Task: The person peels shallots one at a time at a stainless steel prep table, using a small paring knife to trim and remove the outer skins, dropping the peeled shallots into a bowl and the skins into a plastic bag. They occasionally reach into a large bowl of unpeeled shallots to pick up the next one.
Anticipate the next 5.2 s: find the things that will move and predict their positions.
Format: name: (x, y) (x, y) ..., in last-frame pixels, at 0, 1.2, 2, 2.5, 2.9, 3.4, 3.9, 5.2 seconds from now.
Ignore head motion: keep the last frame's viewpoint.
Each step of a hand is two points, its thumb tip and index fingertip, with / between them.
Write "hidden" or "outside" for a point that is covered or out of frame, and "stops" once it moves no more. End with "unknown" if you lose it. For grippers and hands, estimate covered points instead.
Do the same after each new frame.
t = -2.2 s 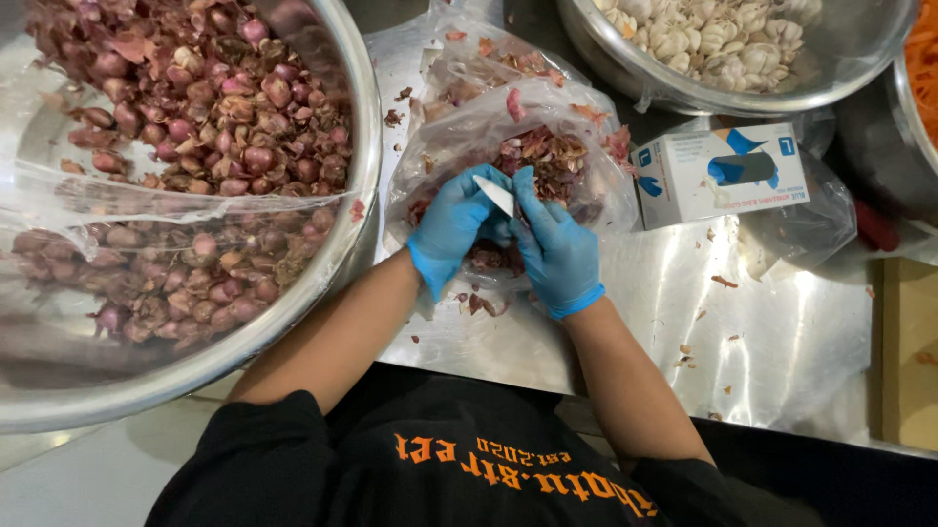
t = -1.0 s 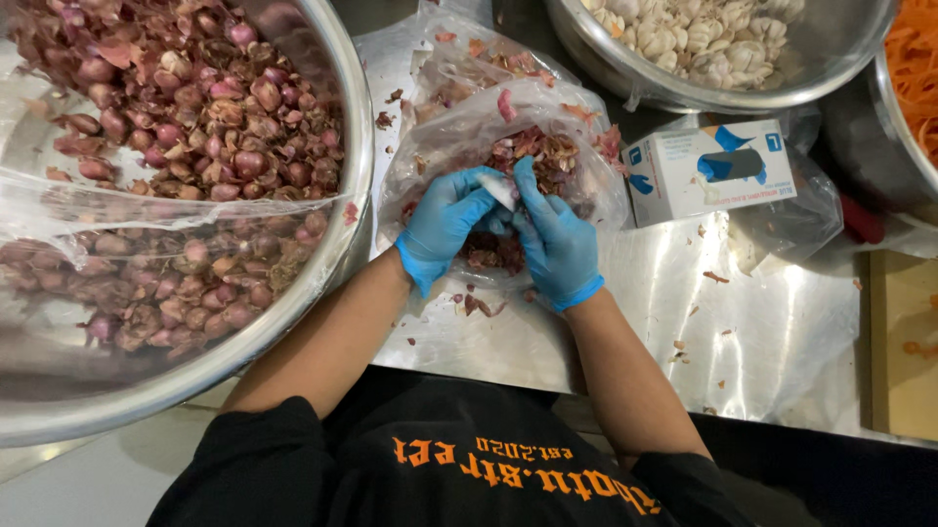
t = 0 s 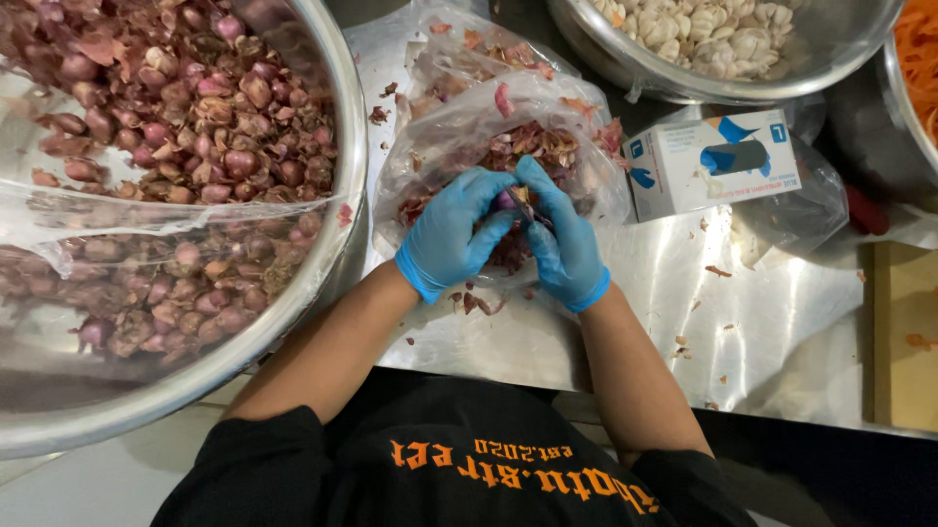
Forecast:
small paring knife: (529, 214) (559, 218) (554, 167) (531, 166) (538, 165) (529, 173) (529, 171) (551, 216)
small purple shallot: (509, 199) (527, 229) hidden hidden hidden hidden hidden hidden
small pale pink shallot: hidden hidden hidden hidden hidden hidden (380, 159) (532, 200)
left hand: (511, 216)/(517, 183) (531, 239)/(541, 212) unknown
right hand: (528, 224)/(528, 171) (584, 204)/(549, 200) (548, 181)/(524, 167) (516, 193)/(504, 171) (524, 191)/(513, 171) (514, 194)/(503, 174) (522, 197)/(514, 161) (549, 223)/(547, 187)

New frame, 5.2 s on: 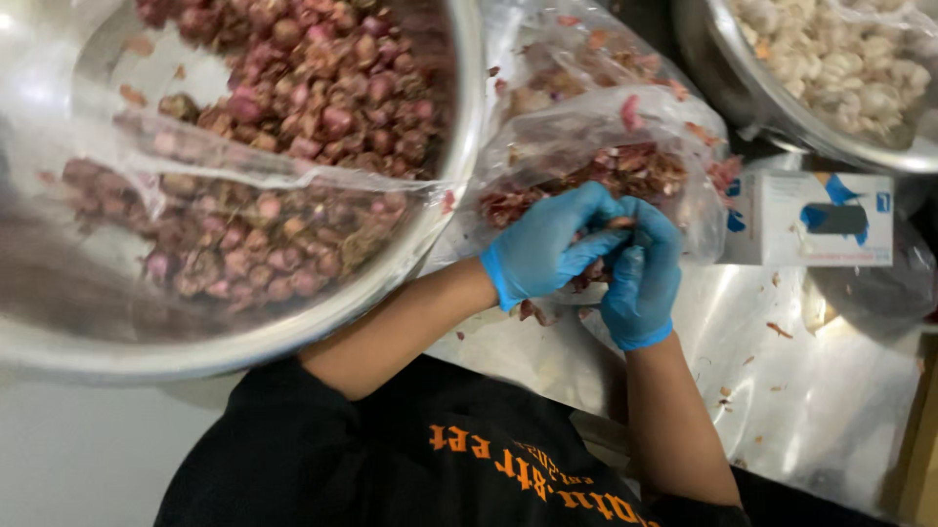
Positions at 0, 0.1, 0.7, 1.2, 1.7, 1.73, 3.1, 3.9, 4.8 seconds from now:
small paring knife: (633, 242) (633, 235) (627, 244) (632, 254) (613, 235) (611, 234) (606, 220) (623, 241) (626, 225)
small pale pink shallot: (621, 222) (620, 222) (609, 227) (601, 223) (599, 211) (599, 211) (593, 199) (595, 194) (593, 186)
left hand: (619, 238)/(610, 224) (618, 237)/(608, 226) (603, 219)/(610, 210) (600, 240)/(609, 226) (595, 228)/(602, 202) (596, 227)/(603, 202) (591, 214)/(599, 198) (595, 208)/(612, 183) (589, 201)/(602, 173)
right hand: (631, 250)/(634, 210) (635, 251)/(634, 217) (645, 237)/(627, 239) (662, 235)/(611, 226) (617, 250)/(639, 185) (615, 250)/(635, 187) (611, 235)/(616, 189) (634, 230)/(599, 195) (628, 232)/(655, 168)

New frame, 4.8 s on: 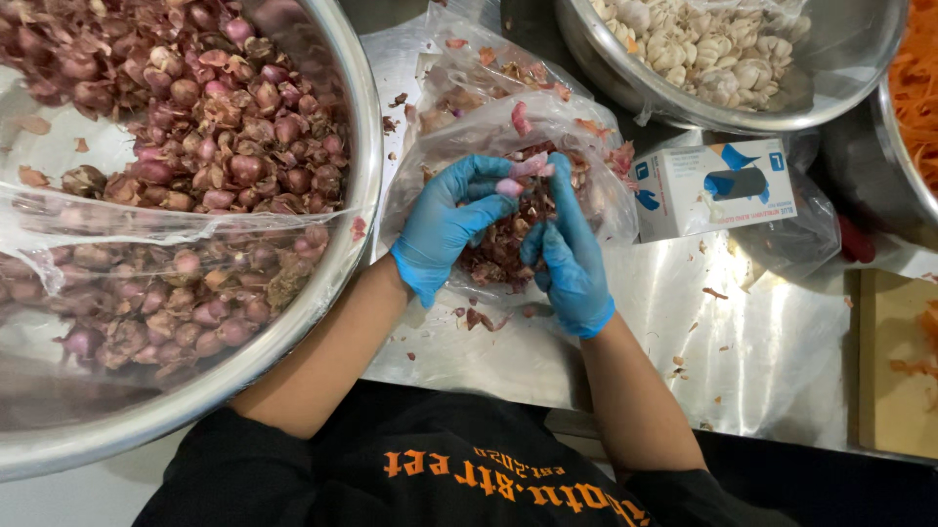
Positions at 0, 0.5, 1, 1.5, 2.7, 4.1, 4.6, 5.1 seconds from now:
small paring knife: (545, 220) (529, 223) (537, 222) (537, 221) (572, 249) (530, 239) (538, 244) (567, 222)
small pale pink shallot: (509, 189) (514, 204) (517, 206) (520, 203) hidden (512, 208) (510, 201) (509, 188)
left hand: (507, 204)/(514, 176) (520, 219)/(518, 199) (518, 221)/(520, 195) (514, 216)/(521, 192) (480, 172)/(496, 182) (514, 231)/(519, 196) (508, 219)/(516, 190) (506, 196)/(515, 176)
right hand: (546, 225)/(562, 163) (530, 244)/(543, 189) (543, 227)/(543, 182) (544, 232)/(544, 188) (535, 260)/(535, 246) (535, 256)/(532, 196) (548, 241)/(528, 192) (560, 226)/(580, 158)

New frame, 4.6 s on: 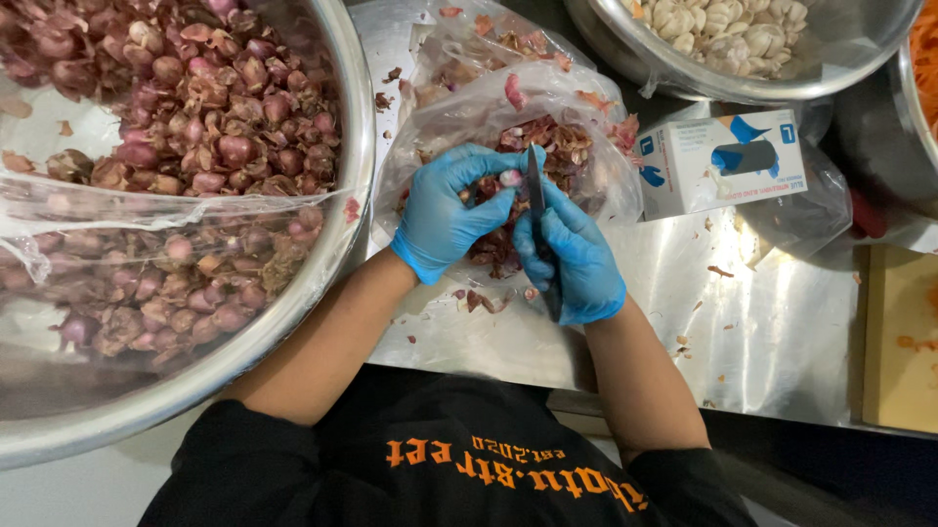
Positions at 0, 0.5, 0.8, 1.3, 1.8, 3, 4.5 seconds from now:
small paring knife: (539, 222) (570, 200) (541, 209) (541, 205) (551, 212) (550, 220) (598, 169)
small pale pink shallot: (510, 179) (509, 165) (519, 178) (523, 193) (527, 201) (521, 188) hidden
left hand: (508, 198)/(516, 167) (506, 173)/(515, 152) (518, 183)/(525, 166) (516, 202)/(526, 186) (521, 210)/(538, 191) (520, 195)/(542, 184) outside
right hand: (550, 219)/(528, 168) (562, 204)/(583, 132) (537, 223)/(547, 155) (546, 228)/(538, 180) (555, 214)/(536, 195) (563, 218)/(533, 180) (599, 174)/(603, 129)

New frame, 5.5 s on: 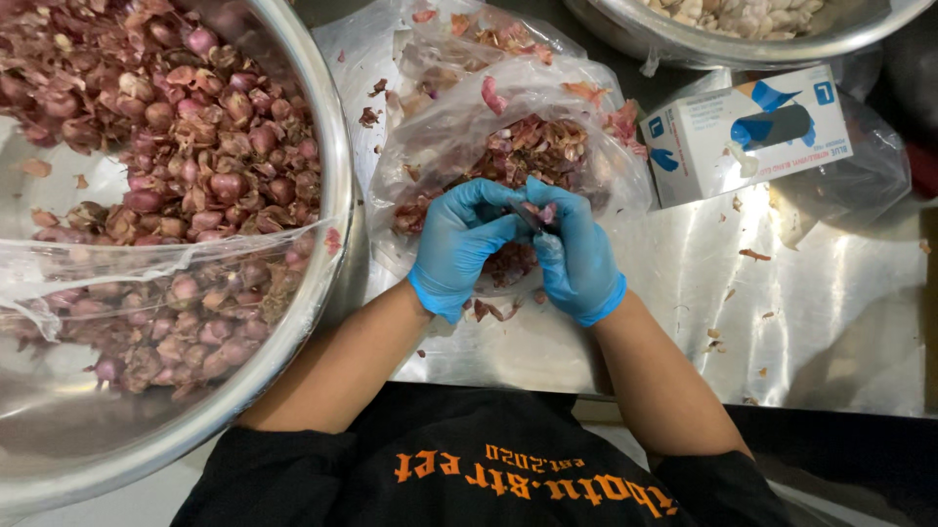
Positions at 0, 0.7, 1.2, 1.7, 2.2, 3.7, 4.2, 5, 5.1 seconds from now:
small paring knife: (539, 225) (558, 206) (570, 219) (577, 212) (571, 211) (583, 186) (559, 226) (557, 233) (576, 220)
small reddish shallot: (519, 211) (531, 196) (535, 205) (537, 205) (526, 204) hidden hidden (519, 221) (532, 213)
left hand: (515, 221)/(517, 204) (524, 202)/(527, 181) (530, 206)/(534, 195) (526, 205)/(537, 192) (523, 203)/(530, 189) (479, 190)/(474, 167) (497, 208)/(503, 190) (464, 200)/(539, 149) (480, 207)/(530, 151)
right hand: (539, 233)/(543, 193) (568, 199)/(552, 199) (592, 188)/(542, 199) (602, 185)/(559, 198) (584, 199)/(555, 192) (552, 197)/(572, 137) (525, 215)/(535, 168) (514, 230)/(520, 201) (525, 223)/(528, 195)

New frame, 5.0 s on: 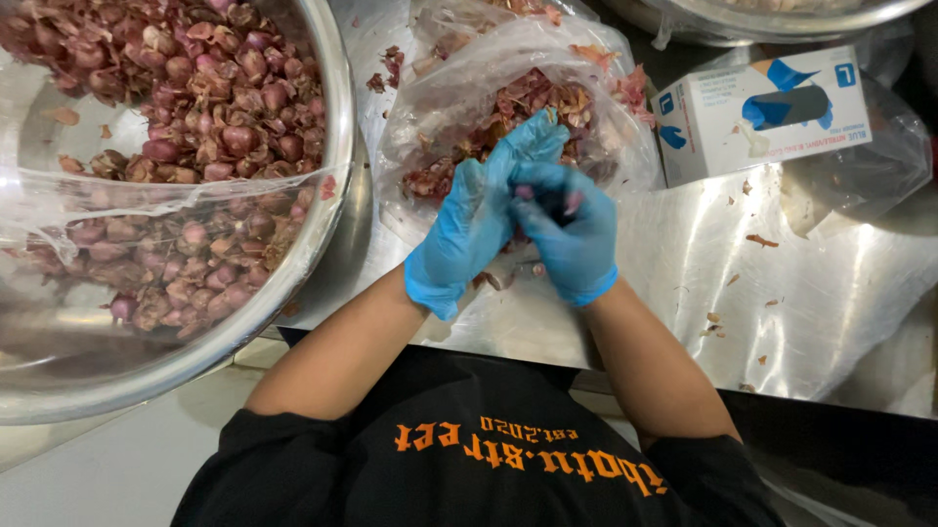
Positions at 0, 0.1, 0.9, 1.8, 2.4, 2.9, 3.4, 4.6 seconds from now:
small paring knife: (560, 205) (580, 193) (603, 190) (603, 180) (588, 183) (633, 190) (525, 171) (571, 175)
small reddish shallot: (523, 192) (536, 184) (520, 186) (505, 181) (495, 177) hidden hidden hidden
left hand: (465, 160)/(545, 118) (480, 168)/(536, 118) (523, 199)/(527, 170) (620, 475)/(643, 460) (495, 177)/(497, 147) (231, 162)/(208, 131) (164, 188)/(145, 180) (466, 218)/(465, 180)
right hand: (518, 200)/(525, 171) (529, 194)/(533, 166) (566, 179)/(558, 156) (571, 169)/(560, 148) (554, 177)/(547, 148) (607, 173)/(595, 140) (516, 181)/(514, 123) (573, 194)/(558, 131)

